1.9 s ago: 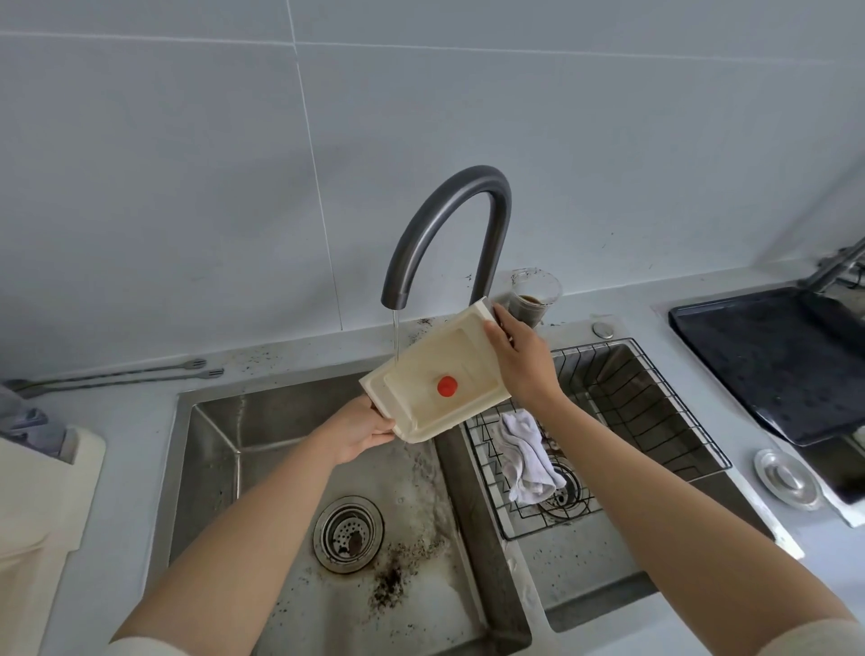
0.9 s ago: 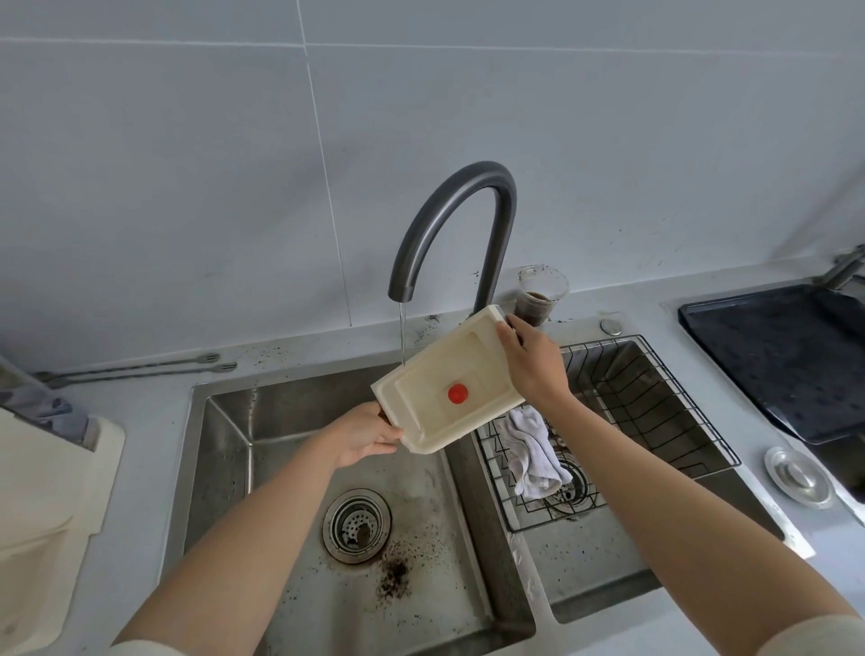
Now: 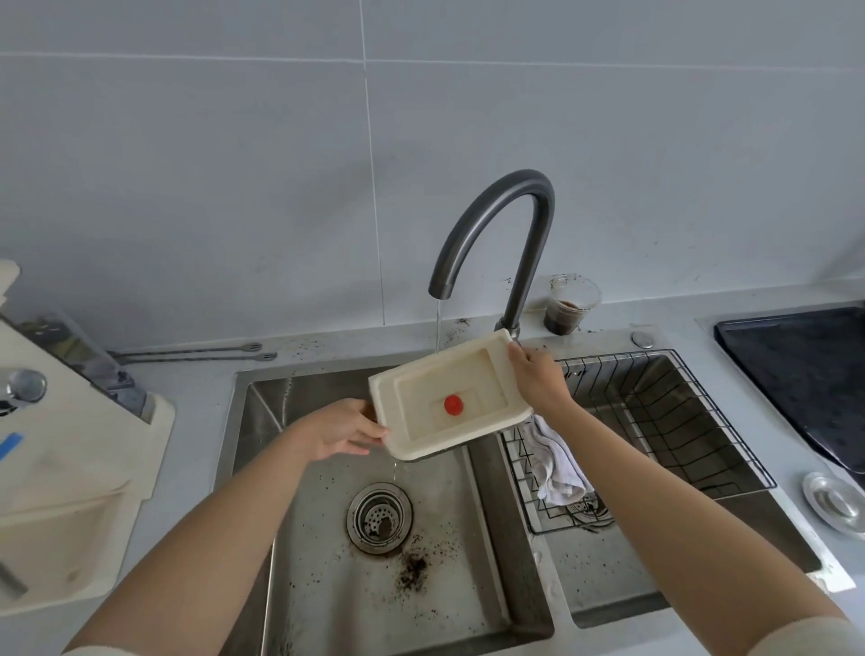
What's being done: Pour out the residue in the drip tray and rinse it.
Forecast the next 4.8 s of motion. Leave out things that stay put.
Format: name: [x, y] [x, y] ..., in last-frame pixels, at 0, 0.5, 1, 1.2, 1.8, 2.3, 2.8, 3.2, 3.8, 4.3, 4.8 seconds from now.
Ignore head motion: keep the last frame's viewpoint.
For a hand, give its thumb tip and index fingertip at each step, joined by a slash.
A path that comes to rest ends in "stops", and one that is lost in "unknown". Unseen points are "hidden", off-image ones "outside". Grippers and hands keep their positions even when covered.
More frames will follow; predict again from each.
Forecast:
cream drip tray with red float: [450, 396] [398, 399] [385, 376] [392, 368] [436, 360] [453, 357] [456, 352] [411, 343] [381, 342] [422, 334] [447, 331]
left hand: [390, 440]/[396, 420] [332, 425]/[333, 405] [320, 409]/[316, 373] [329, 412]/[321, 370] [380, 408]/[375, 372] [394, 399]/[390, 368] [395, 386]/[389, 361] [347, 364]/[344, 339] [314, 349]/[317, 341] [362, 353]/[366, 342] [394, 364]/[397, 354]
right hand: [512, 342]/[516, 372] [458, 357]/[448, 376] [454, 339]/[434, 346] [460, 326]/[442, 324] [496, 314]/[494, 302] [519, 313]/[515, 305] [527, 307]/[514, 318] [482, 305]/[467, 315] [447, 306]/[436, 331] [484, 289]/[475, 314] [506, 275]/[513, 304]

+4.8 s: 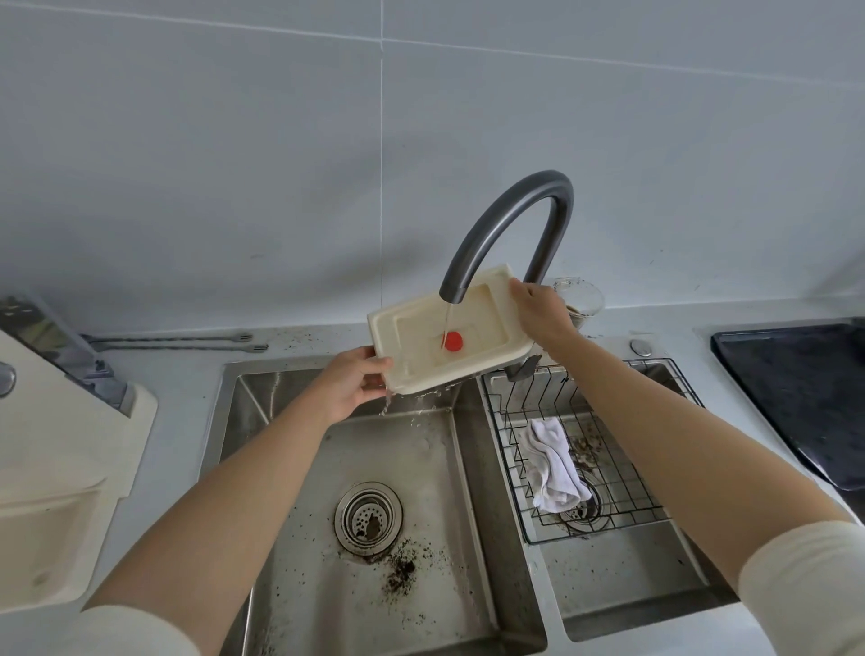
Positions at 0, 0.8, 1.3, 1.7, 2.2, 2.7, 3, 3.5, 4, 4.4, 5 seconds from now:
cream drip tray with red float: [450, 333] [444, 358] [381, 399] [405, 416] [457, 408] [464, 401] [449, 396] [409, 388] [405, 390] [397, 392] [379, 387]
left hand: [393, 365]/[396, 353] [391, 373]/[386, 363] [323, 410]/[324, 392] [344, 418]/[348, 410] [400, 402]/[404, 395] [404, 384]/[411, 379] [388, 383]/[395, 378] [347, 380]/[354, 371] [345, 384]/[351, 376] [335, 382]/[341, 374] [318, 373]/[314, 339]
right hand: [515, 278]/[521, 309] [508, 305]/[502, 300] [446, 351]/[434, 361] [469, 375]/[457, 387] [523, 373]/[512, 396] [532, 371]/[527, 392] [544, 358]/[527, 376] [571, 332]/[530, 360] [557, 314]/[516, 340] [480, 367]/[482, 373] [456, 365]/[441, 362]

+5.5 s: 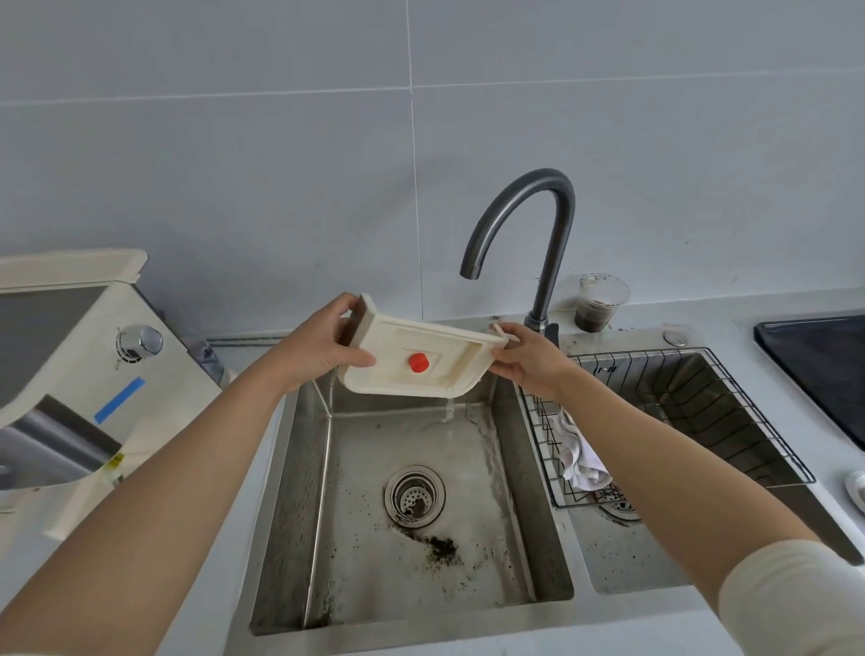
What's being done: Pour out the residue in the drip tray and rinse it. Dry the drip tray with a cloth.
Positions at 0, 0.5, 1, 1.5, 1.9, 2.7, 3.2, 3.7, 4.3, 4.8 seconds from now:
cream drip tray with red float: [419, 356] [429, 364] [439, 373] [438, 390] [447, 400] [460, 409] [445, 408] [455, 401] [426, 381] [407, 369]
white cloth: [581, 456] [581, 456] [581, 456] [581, 456] [581, 456] [582, 444] [582, 441] [515, 373] [394, 393] [408, 397]
left hand: [377, 361]/[375, 318] [388, 388]/[381, 353] [397, 396]/[395, 358] [408, 402]/[407, 364] [413, 382]/[413, 358] [411, 379]/[421, 380] [410, 383]/[409, 379] [399, 356]/[422, 371] [366, 337]/[398, 378] [356, 319]/[376, 350]
right hand: [489, 354]/[484, 327] [496, 370]/[493, 338] [506, 380]/[499, 348] [507, 389]/[498, 363] [508, 384]/[501, 379] [570, 445]/[581, 411] [576, 450]/[578, 427] [527, 387]/[512, 355] [412, 414]/[386, 370] [437, 423]/[396, 391]

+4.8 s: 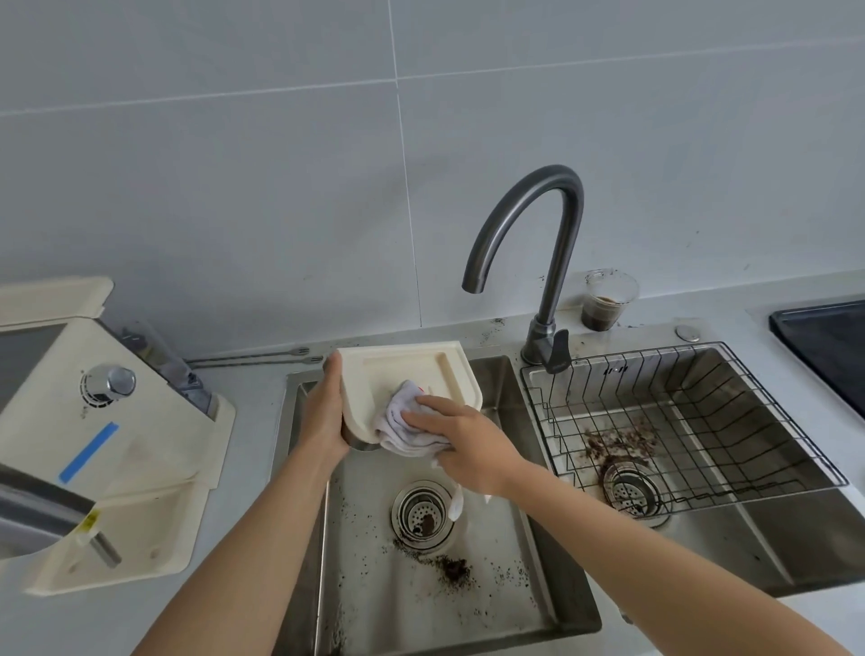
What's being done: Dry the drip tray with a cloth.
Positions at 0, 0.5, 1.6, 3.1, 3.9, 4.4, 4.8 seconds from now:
cream drip tray with red float: [408, 391] [398, 400] [413, 406] [427, 407] [411, 408] [407, 401] [410, 397]
white cloth: [411, 423] [465, 417] [459, 375] [432, 416] [423, 410] [445, 406] [463, 423]
left hand: [350, 341]/[373, 370] [340, 359]/[351, 366] [367, 381]/[368, 374] [396, 365]/[393, 366] [375, 371]/[373, 366] [370, 366]/[367, 361] [375, 362]/[371, 361]
right hand: [445, 450]/[398, 417] [496, 426]/[453, 412] [496, 393]/[451, 368] [424, 425]/[414, 409] [461, 399]/[415, 388] [463, 405]/[444, 408] [461, 411]/[463, 414]

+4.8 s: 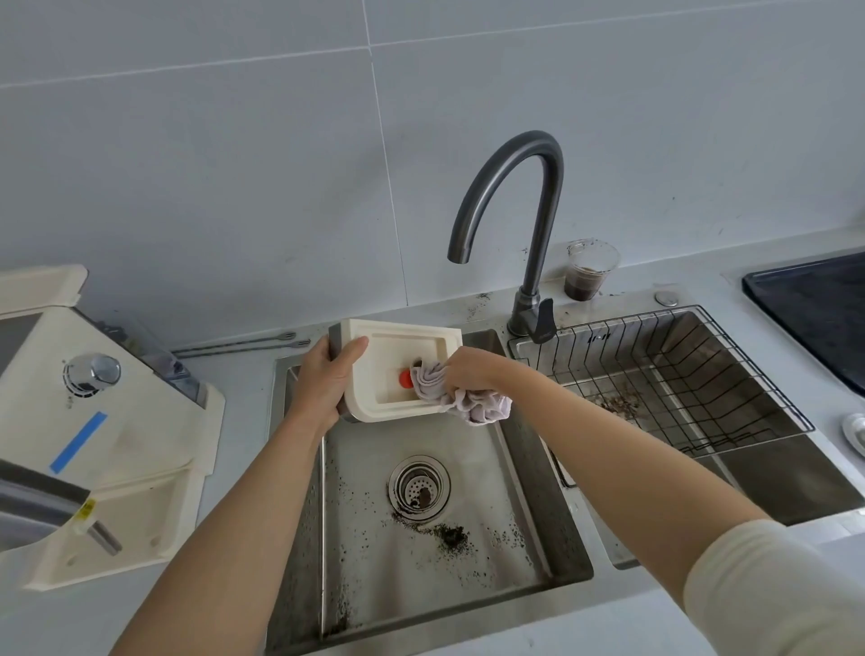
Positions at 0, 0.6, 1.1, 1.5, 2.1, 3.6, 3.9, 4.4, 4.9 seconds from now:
cream drip tray with red float: [401, 371] [407, 367] [403, 372] [402, 367] [399, 363] [381, 356] [359, 353] [382, 355] [389, 351]
white cloth: [456, 392] [419, 364] [418, 399] [423, 390] [448, 385] [399, 404] [394, 383] [390, 380] [452, 336]
left hand: [365, 339]/[361, 337] [374, 332]/[374, 331] [362, 334]/[361, 335] [357, 330]/[357, 330] [352, 327]/[352, 329] [338, 335]/[336, 341] [320, 347]/[323, 356] [343, 360]/[366, 358] [352, 357]/[354, 360]
right hand: [452, 382]/[455, 385] [421, 371]/[401, 361] [428, 395]/[406, 397] [445, 361]/[433, 395] [460, 361]/[448, 373] [393, 409]/[405, 414] [414, 400]/[380, 367] [423, 396]/[392, 359] [476, 363]/[457, 324]

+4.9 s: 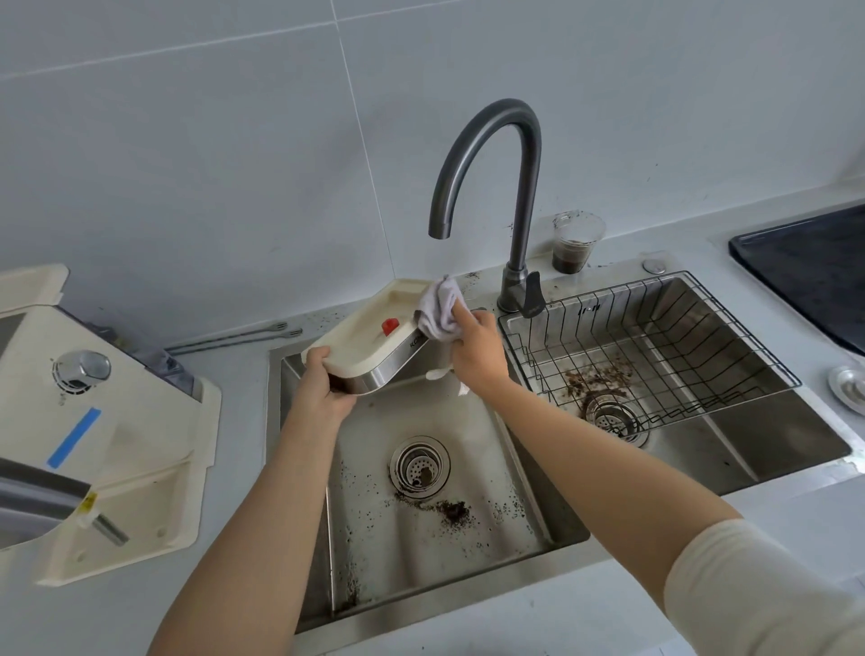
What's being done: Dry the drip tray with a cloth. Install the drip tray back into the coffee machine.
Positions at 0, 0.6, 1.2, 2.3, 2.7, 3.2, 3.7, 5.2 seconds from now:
cream drip tray with red float: [378, 333] [375, 363] [405, 379] [436, 410] [401, 420] [271, 546] outside outside
white cloth: [441, 314] [468, 327] [571, 363] [566, 394] [568, 386] stops
left hand: [342, 341]/[344, 343] [319, 353]/[333, 349] [338, 369]/[358, 363] [370, 404]/[389, 400] [328, 417]/[351, 409] [206, 520]/[233, 520] outside outside
right hand: [466, 339]/[445, 303] [482, 336]/[450, 324] [560, 358]/[552, 355] [551, 379]/[541, 371] [451, 358]/[438, 350] [360, 472]/[347, 451] [205, 641]/[191, 642] outside

